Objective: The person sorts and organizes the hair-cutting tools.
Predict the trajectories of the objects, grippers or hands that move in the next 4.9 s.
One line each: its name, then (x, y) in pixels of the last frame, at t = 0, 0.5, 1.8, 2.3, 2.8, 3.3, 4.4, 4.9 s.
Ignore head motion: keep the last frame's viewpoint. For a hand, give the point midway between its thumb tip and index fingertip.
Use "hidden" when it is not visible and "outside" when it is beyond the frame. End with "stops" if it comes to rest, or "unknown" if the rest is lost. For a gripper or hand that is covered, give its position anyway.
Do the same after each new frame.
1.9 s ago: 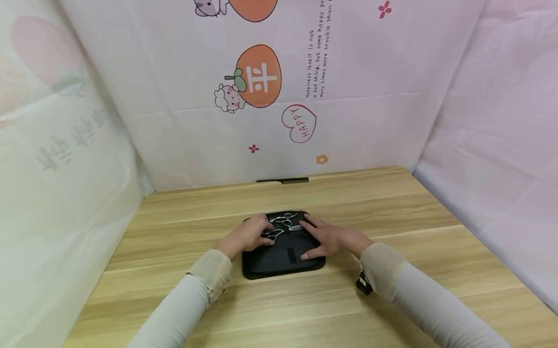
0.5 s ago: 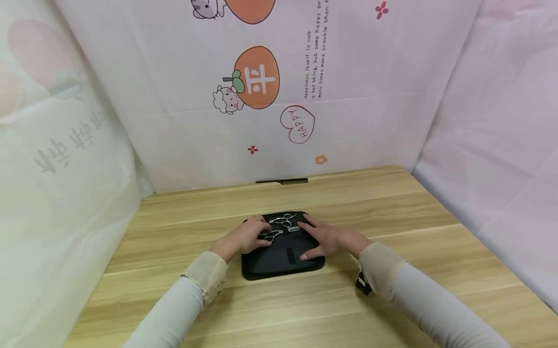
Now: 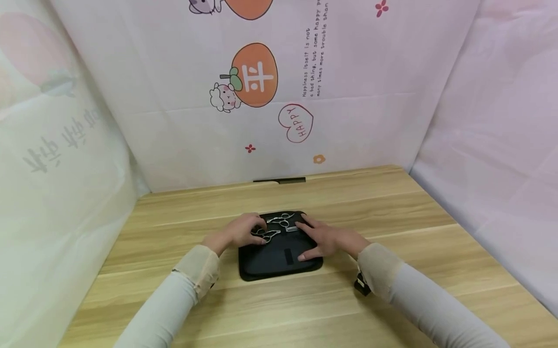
black tail comb: (281, 180) (281, 180) (280, 181) (269, 200) (265, 208) (257, 207) (257, 227) (261, 239)
left hand: (271, 235) (272, 204) (272, 194) (247, 206) (238, 214) (237, 224) (234, 241) (237, 248)

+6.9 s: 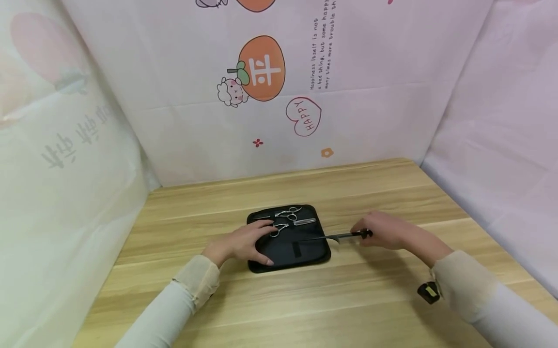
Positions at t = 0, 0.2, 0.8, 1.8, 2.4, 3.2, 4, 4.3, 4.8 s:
black tail comb: (337, 237) (340, 239) (332, 242) (313, 243) (308, 244) (300, 244) (291, 245) stops
right hand: (360, 239) (364, 241) (356, 244) (342, 246) (335, 243) (328, 244) (317, 246) (315, 246) (312, 247)

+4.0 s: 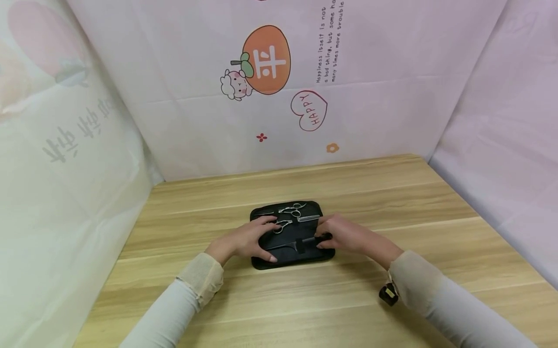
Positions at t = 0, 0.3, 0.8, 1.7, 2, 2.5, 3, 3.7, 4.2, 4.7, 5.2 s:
right hand: (322, 244) (320, 244) (317, 246) (320, 243) (321, 243) (319, 241) (320, 244) (323, 245) (319, 243) (319, 214) (314, 202)

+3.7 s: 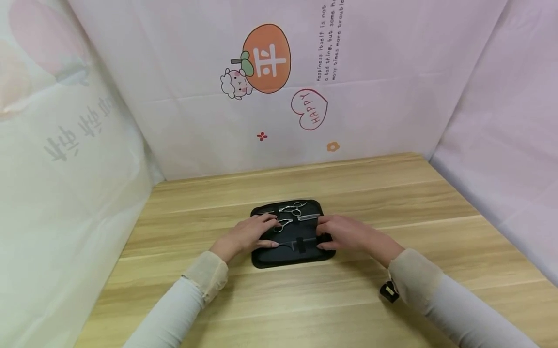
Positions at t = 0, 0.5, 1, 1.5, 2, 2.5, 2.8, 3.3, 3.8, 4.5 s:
black zippered tool case: (292, 234) (292, 234) (291, 234) (291, 234) (292, 233) (291, 233) (292, 233) (292, 235) (293, 238) (293, 247)
left hand: (285, 236) (285, 236) (271, 215) (260, 211) (259, 212) (256, 209) (258, 211) (264, 209) (266, 220) (266, 238)
right hand: (323, 243) (320, 241) (319, 213) (314, 201) (316, 198) (317, 196) (318, 197) (322, 204) (326, 214) (333, 237)

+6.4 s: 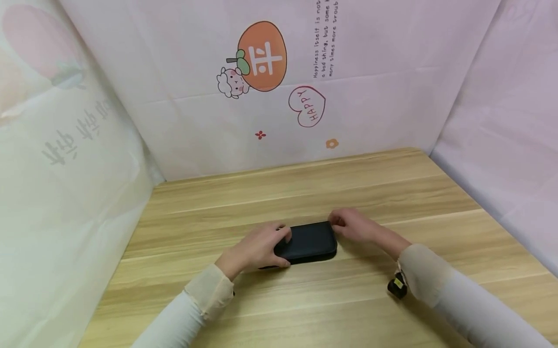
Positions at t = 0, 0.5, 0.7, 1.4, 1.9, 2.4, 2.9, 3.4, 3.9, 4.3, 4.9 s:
left hand: (295, 254) (295, 239) (295, 235) (294, 229) (295, 239) (295, 243) (294, 237) (293, 239) (294, 245) (294, 252) (298, 254)

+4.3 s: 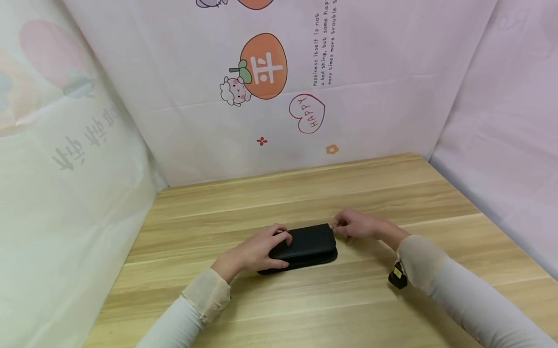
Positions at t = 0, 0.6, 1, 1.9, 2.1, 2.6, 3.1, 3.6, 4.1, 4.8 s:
right hand: (341, 232) (340, 235) (343, 236) (350, 249) (348, 252) (347, 257) (342, 264) (336, 267) (328, 270) (314, 271)

